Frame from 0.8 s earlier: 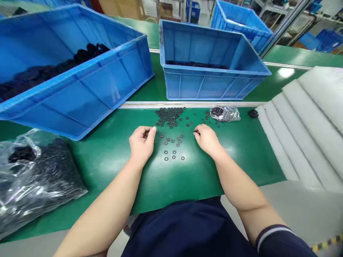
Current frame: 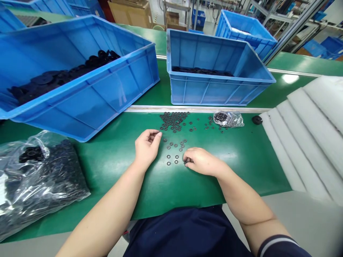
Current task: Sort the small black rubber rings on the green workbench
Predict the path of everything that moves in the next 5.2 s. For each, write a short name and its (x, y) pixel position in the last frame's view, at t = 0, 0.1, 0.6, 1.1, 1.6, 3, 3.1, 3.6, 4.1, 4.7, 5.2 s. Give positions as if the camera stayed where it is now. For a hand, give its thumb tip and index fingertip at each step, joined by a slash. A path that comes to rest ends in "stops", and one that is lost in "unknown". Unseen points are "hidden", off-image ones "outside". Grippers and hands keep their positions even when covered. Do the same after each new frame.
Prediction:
right hand: (188, 163)/(185, 165) (186, 163)/(185, 164) (185, 162)/(190, 163) (188, 149)/(189, 151) (206, 129)/(207, 125) (180, 158)/(173, 152) (180, 157)/(173, 152) (177, 158)/(174, 156) (175, 156)/(180, 156) (206, 128)/(211, 121) (197, 124)/(196, 116)

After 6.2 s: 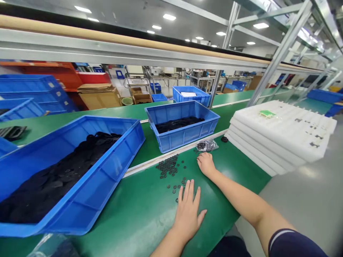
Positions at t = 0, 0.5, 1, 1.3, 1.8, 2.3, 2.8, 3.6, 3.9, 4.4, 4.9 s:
left hand: (202, 210)/(201, 190) (215, 224)/(208, 198) (193, 168)/(184, 160) (191, 176)/(180, 163) (182, 200)/(162, 182) (180, 193)/(167, 176) (188, 200)/(187, 193) (182, 203)/(183, 203) (169, 194)/(168, 196) (173, 196)/(172, 197) (171, 193)/(171, 197)
right hand: (198, 160)/(196, 161) (200, 163)/(204, 156) (196, 161)/(192, 155) (200, 162)/(196, 156) (199, 162)/(197, 157) (198, 164)/(195, 164) (190, 198)/(185, 198) (193, 176)/(190, 175) (187, 173)/(187, 173) (183, 184)/(183, 184) (185, 184)/(182, 184)

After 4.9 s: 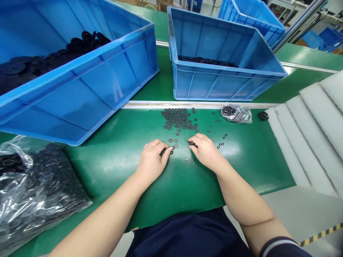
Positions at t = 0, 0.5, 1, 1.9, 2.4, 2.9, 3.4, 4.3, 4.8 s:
left hand: (172, 149)/(170, 151) (175, 149)/(165, 146) (168, 141)/(162, 146) (180, 152)/(164, 129) (189, 126)/(176, 102) (188, 124)/(178, 104) (189, 127)/(189, 104) outside outside/(8, 162)
right hand: (191, 145)/(187, 144) (186, 144)/(185, 145) (173, 147)/(171, 149) (193, 139)/(197, 126) (180, 154)/(189, 133) (204, 130)/(205, 121) (196, 120)/(200, 108) (191, 116)/(190, 109) (192, 116)/(191, 110)

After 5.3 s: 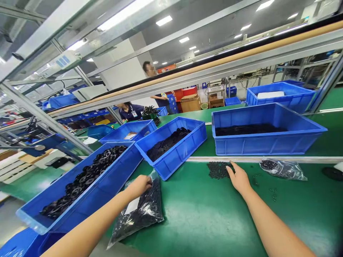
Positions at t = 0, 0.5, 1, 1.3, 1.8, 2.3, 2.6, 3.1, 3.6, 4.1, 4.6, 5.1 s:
handful of black rubber rings: hidden hidden hidden hidden hidden hidden hidden (145, 185) (144, 183) (137, 181) (163, 188) (206, 201)
left hand: (147, 185)/(149, 186) (156, 184)/(150, 189) (156, 183)/(152, 184) (154, 183)/(153, 182) (153, 184)/(155, 182) (151, 182)/(149, 185) (154, 181)/(153, 183) (147, 184)/(150, 184) (147, 180)/(148, 180) (142, 172)/(140, 174) (167, 179)/(167, 180) (213, 200)/(215, 203)

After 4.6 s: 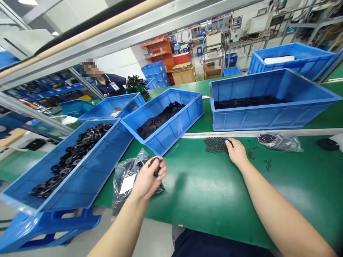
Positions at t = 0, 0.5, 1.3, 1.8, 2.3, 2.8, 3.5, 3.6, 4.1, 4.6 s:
handful of black rubber rings: (156, 168) (201, 179) (219, 170) (220, 177) (216, 173) (221, 174) (217, 175) stops
left hand: (159, 159)/(160, 160) (210, 177)/(212, 179) (223, 177)/(222, 165) (226, 186)/(223, 159) (219, 176)/(218, 159) (226, 194)/(228, 173) (212, 169)/(215, 167) (213, 169)/(215, 166) (219, 176)/(222, 170) (216, 171)/(218, 172)
right hand: (226, 142)/(224, 139) (226, 141)/(225, 139) (223, 160)/(224, 159) (232, 181)/(228, 169) (231, 165)/(227, 164) (233, 171)/(230, 168) (238, 166)/(240, 168) (239, 166)/(239, 167) (231, 171)/(230, 173) (229, 167)/(229, 167)

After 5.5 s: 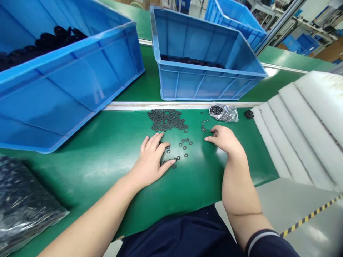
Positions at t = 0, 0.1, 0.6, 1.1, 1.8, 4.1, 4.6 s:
handful of black rubber rings: (173, 153) (172, 151) (168, 155) (166, 153) (166, 153) (170, 155) (169, 154)
left hand: (171, 158)/(170, 145) (171, 156)/(171, 145) (185, 141)/(185, 141) (167, 137)/(167, 137) (145, 138)/(146, 141) (164, 151)/(163, 147) (164, 151)/(163, 147)
right hand: (206, 137)/(210, 132) (204, 136)/(207, 132) (202, 129)/(201, 128) (201, 130)/(199, 129) (190, 140)/(188, 140) unknown

